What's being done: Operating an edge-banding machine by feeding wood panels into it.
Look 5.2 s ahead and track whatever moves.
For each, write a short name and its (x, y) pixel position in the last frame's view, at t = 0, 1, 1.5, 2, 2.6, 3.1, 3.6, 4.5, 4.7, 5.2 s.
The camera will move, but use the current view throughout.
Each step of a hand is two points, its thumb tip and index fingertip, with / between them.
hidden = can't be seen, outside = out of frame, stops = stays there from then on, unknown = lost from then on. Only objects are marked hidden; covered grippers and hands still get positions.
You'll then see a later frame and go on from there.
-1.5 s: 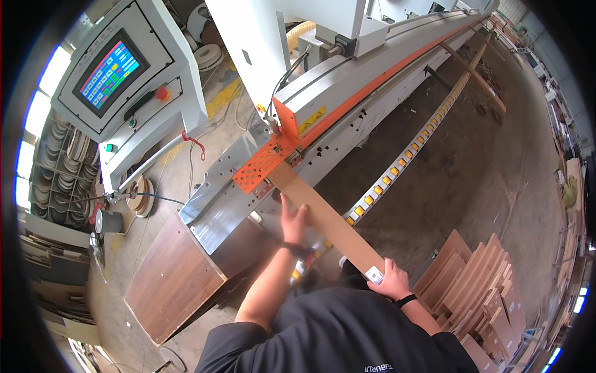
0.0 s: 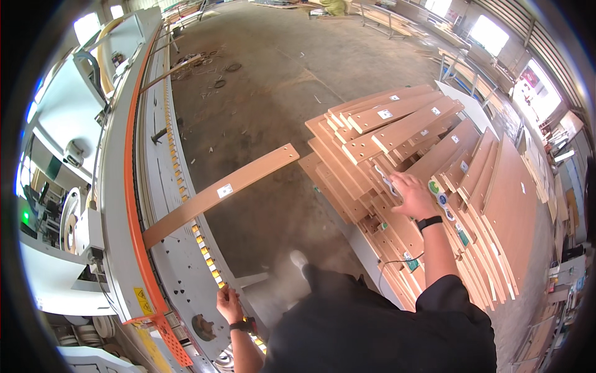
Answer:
narrow brown wood panel: (440, 157) (390, 197) (320, 245) (236, 320) (221, 324) (208, 294) (212, 236) (197, 170) stops
narrow brown wood panel: (416, 122) (416, 122) (416, 122) hidden hidden hidden hidden (418, 121) (401, 130) (320, 194)
left hand: (231, 288)/(229, 283) (278, 277)/(276, 267) (214, 310)/(219, 312) (214, 330)/(214, 326) (216, 326)/(206, 335) (200, 300)/(190, 310) (226, 285)/(225, 280) (232, 289)/(230, 286) (233, 289)/(231, 285) (246, 265)/(249, 254)
right hand: (394, 206)/(391, 176) (316, 262)/(304, 239) (342, 242)/(325, 223) (322, 274)/(308, 256) (300, 290)/(281, 268) (282, 264)/(264, 243) (270, 238)/(255, 218) (395, 144)/(381, 128) (369, 164)/(356, 146) (262, 264)/(241, 243)

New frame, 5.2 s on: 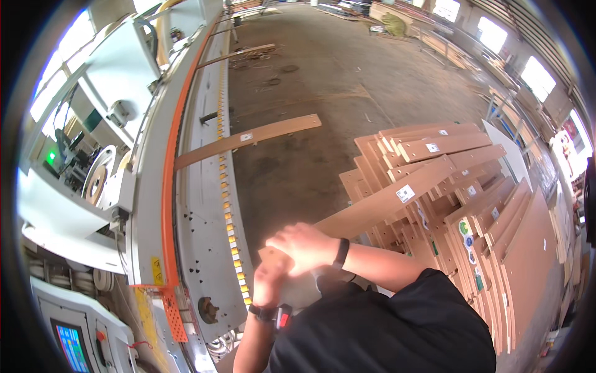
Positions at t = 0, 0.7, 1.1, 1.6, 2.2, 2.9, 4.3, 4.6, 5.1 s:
narrow brown wood panel: (363, 213) (267, 298) (240, 303) (235, 295) (232, 251) (212, 127) stops
long narrow brown wood panel: (461, 159) hidden hidden hidden hidden (451, 165) (301, 247) (225, 315) (209, 335)
left hand: (277, 261)/(282, 252) (212, 314)/(218, 313) (223, 307)/(210, 314) (220, 301)/(207, 307) (216, 271)/(208, 268) (247, 276)/(246, 274) (208, 292)/(212, 288) (202, 311)/(206, 305) (217, 310)/(217, 308)
right hand: (293, 264)/(278, 240) (351, 269)/(340, 253) (312, 293)/(301, 269) (306, 288)/(293, 263) (290, 249)/(276, 225) (406, 193)/(407, 162) (373, 234)/(361, 212) (367, 258)/(358, 242) (331, 285)/(322, 264)

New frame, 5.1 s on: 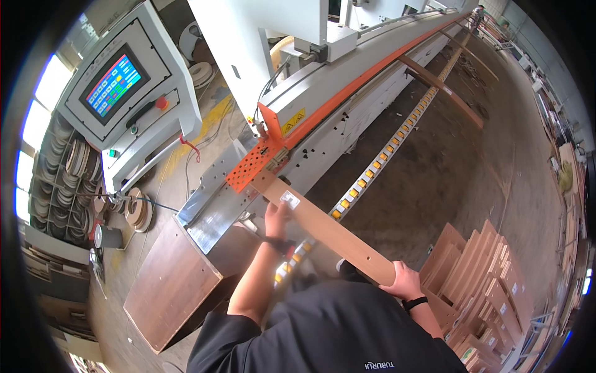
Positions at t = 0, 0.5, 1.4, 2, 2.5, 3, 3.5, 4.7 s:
long narrow brown wood panel: (340, 240) (322, 214) (445, 184) (537, 230) stops
narrow brown wood panel: hidden hidden hidden (504, 311) (493, 305) (452, 267) (409, 249) (343, 230)
left hand: (283, 198)/(283, 197) (289, 203)/(269, 195) (315, 169)/(297, 158) (337, 212)/(338, 206) (337, 214)/(340, 208) (363, 243)/(366, 233) (325, 198)/(338, 197) (286, 194)/(289, 194)
right hand: (382, 284)/(394, 264) (362, 280)/(376, 261) (392, 239)/(401, 218) (482, 293)/(471, 288) (470, 285)/(467, 284) (455, 265)/(455, 262) (420, 254)/(417, 248) (437, 288)/(430, 285)

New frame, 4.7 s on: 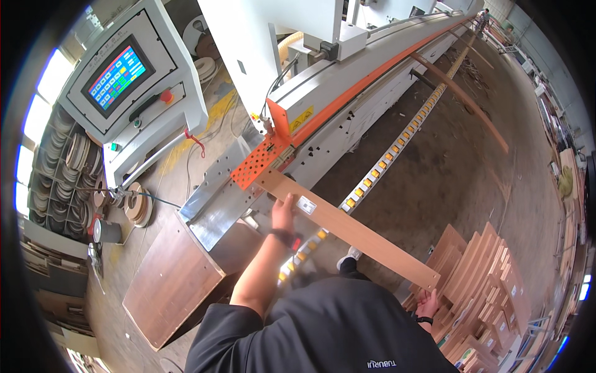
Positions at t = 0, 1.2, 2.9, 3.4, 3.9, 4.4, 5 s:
narrow brown wood panel: (346, 228) (360, 217) (480, 81) stops
narrow brown wood panel: hidden hidden (500, 271) (421, 244) (337, 230) (322, 218) (359, 192)
left hand: (290, 192)/(293, 191) (315, 168)/(296, 158) (416, 239)/(418, 234) (323, 199)/(332, 201) (289, 202)/(286, 197) (298, 206)/(277, 195) (324, 178)/(306, 164)
right hand: (437, 288)/(430, 286) (422, 270)/(422, 278) (434, 254)/(450, 231) (436, 271)/(447, 247) (392, 286)/(403, 268) (366, 276)/(381, 250) (392, 247)/(404, 221)

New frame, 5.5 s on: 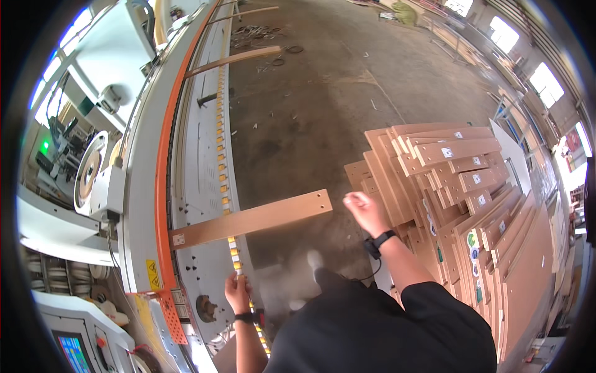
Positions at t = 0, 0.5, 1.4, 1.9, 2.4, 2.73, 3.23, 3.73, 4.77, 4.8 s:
narrow brown wood panel: (456, 151) (461, 151) (347, 211) (284, 283) (255, 314) (247, 318) (243, 286) (212, 119) stops
narrow brown wood panel: hidden hidden hidden hidden hidden hidden hidden (447, 134) (446, 142) (440, 145)
left hand: (239, 275)/(237, 270) (244, 279)/(242, 275) (277, 278)/(273, 266) (228, 300)/(236, 289) (219, 309)/(215, 305) (218, 310)/(205, 315) (212, 289)/(199, 291) (202, 266)/(193, 266) (241, 276)/(239, 269) (243, 276)/(240, 269)
right hand: (348, 199)/(348, 196) (429, 155)/(424, 162) (345, 208)/(346, 208) (378, 207)/(369, 205) (364, 260)/(366, 260) (357, 276)/(362, 275) (351, 253)/(356, 254) (340, 219)/(346, 220) (405, 170)/(397, 149) (399, 174)/(391, 154)

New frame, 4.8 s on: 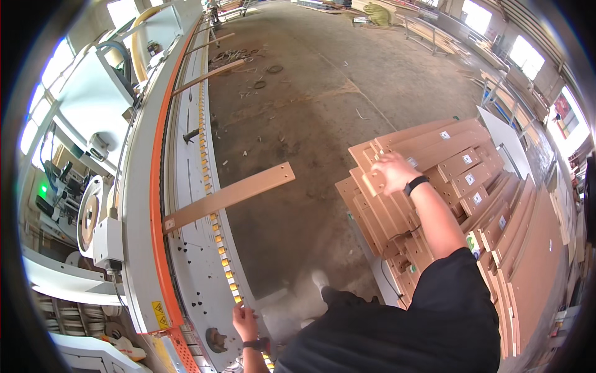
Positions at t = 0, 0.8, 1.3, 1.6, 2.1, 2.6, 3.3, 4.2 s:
narrow brown wood panel: (424, 152) (297, 271) (272, 324) (260, 330) (252, 320) (255, 284) (240, 230) (240, 230)
narrow brown wood panel: hidden hidden hidden hidden hidden hidden (440, 158) (388, 180)
left hand: (247, 307)/(244, 301) (225, 322)/(229, 317) (228, 341)/(230, 340) (235, 340)/(222, 345) (228, 332)/(216, 337) (215, 305)/(204, 307) (254, 317)/(253, 312) (259, 301)/(258, 295)
right hand: (387, 188)/(376, 169) (329, 260)/(314, 243) (354, 294)/(343, 275) (331, 319)/(321, 293) (320, 311)/(307, 286) (301, 280)/(286, 257) (399, 181)/(391, 187) (353, 197)/(350, 198)

